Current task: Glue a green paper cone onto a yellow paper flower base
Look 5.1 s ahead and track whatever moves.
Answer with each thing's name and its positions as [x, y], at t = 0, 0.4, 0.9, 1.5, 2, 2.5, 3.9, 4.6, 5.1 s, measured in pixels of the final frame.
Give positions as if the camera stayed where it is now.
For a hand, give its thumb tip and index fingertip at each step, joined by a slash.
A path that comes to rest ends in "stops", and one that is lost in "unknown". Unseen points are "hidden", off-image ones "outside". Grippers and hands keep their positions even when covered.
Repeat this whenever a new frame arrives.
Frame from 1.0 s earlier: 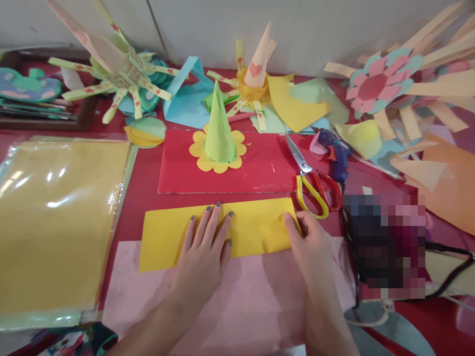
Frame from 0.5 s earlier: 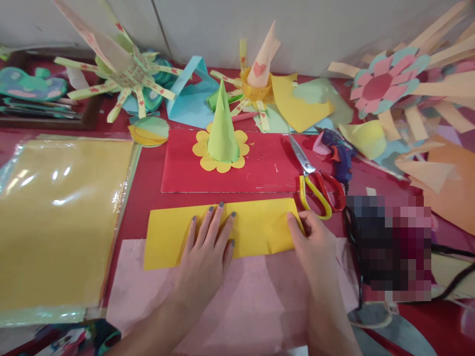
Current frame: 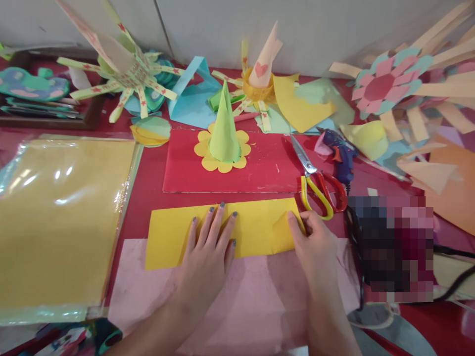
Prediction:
right hand: [291, 214]/[295, 224] [290, 213]/[295, 223] [290, 212]/[294, 223] [291, 212]/[294, 224] [291, 212]/[294, 224] [289, 213]/[295, 219] [242, 213]/[247, 203] [243, 213]/[247, 204] [237, 215]/[237, 205]

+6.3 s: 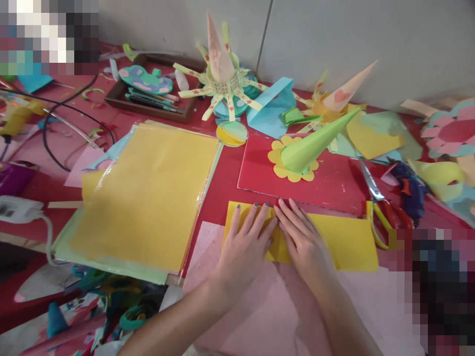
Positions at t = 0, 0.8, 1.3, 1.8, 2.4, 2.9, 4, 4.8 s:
left hand: [269, 236]/[276, 218] [269, 234]/[269, 214] [263, 233]/[259, 209] [254, 229]/[252, 206] [255, 229]/[252, 206] [253, 229]/[253, 206] [254, 230]/[256, 211] [251, 233]/[256, 209]

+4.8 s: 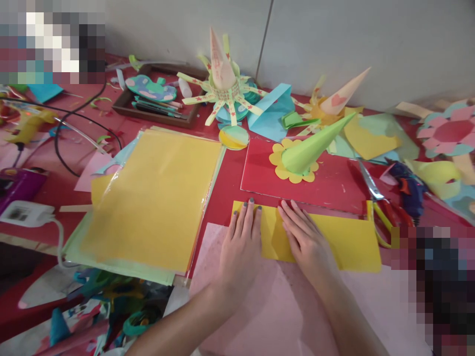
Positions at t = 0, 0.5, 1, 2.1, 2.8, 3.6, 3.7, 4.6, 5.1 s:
left hand: [255, 233]/[259, 209] [273, 243]/[261, 211] [267, 237]/[261, 212] [273, 242]/[262, 210] [275, 244]/[264, 207] [251, 242]/[250, 213] [246, 241]/[247, 214] [302, 284]/[300, 248] [285, 273]/[283, 239]
right hand: [288, 227]/[281, 206] [283, 228]/[281, 206] [281, 229]/[280, 206] [284, 228]/[280, 205] [292, 233]/[317, 207] [320, 243]/[345, 221] [319, 243]/[344, 221] stops

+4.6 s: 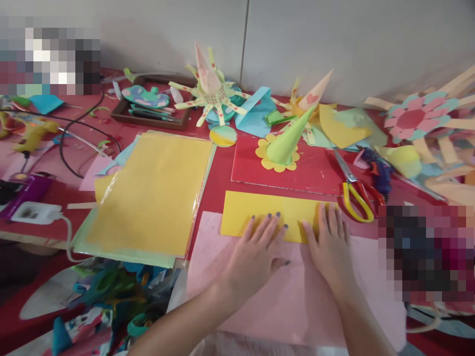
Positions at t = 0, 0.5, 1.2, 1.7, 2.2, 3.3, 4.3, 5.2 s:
folded yellow paper strip: [282, 217] [281, 217] [281, 217] [308, 139] [303, 119] [295, 25] [416, 150] [387, 161]
left hand: [288, 257]/[285, 227] [273, 251]/[271, 222] [238, 232]/[250, 224] [240, 182]/[247, 184] [262, 171]/[259, 181] [253, 172]/[261, 169] [268, 170]/[262, 186] [289, 189]/[277, 197]
right hand: [304, 224]/[322, 203] [304, 225]/[321, 203] [311, 223]/[321, 202] [370, 193]/[366, 175] [309, 174]/[298, 179] [310, 172]/[294, 160] [309, 176]/[294, 161] [337, 166]/[334, 150]

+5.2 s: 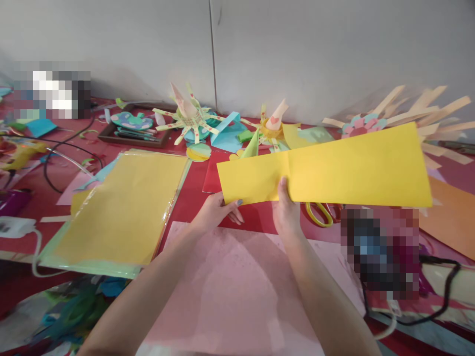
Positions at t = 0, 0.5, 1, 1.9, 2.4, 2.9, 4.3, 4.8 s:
folded yellow paper strip: [319, 172] [300, 171] [277, 173] [187, 118] [71, 132] hidden [271, 223] [271, 224]
left hand: [245, 199]/[239, 207] [227, 184]/[230, 187] [219, 181]/[223, 184] [200, 179]/[197, 180] [202, 177]/[203, 181] unknown
right hand: [283, 178]/[287, 164] [272, 179]/[274, 169] [358, 177]/[334, 183] unknown

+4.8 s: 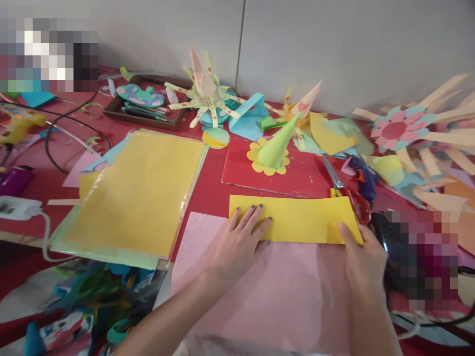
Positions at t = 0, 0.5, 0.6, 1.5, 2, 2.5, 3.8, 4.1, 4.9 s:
left hand: [267, 238]/[270, 220] [265, 239]/[265, 218] [265, 239]/[265, 218] [263, 236]/[266, 218] [257, 236]/[262, 220] [245, 228]/[254, 218] [246, 228]/[254, 219] [244, 228]/[254, 218] [245, 229]/[251, 212]

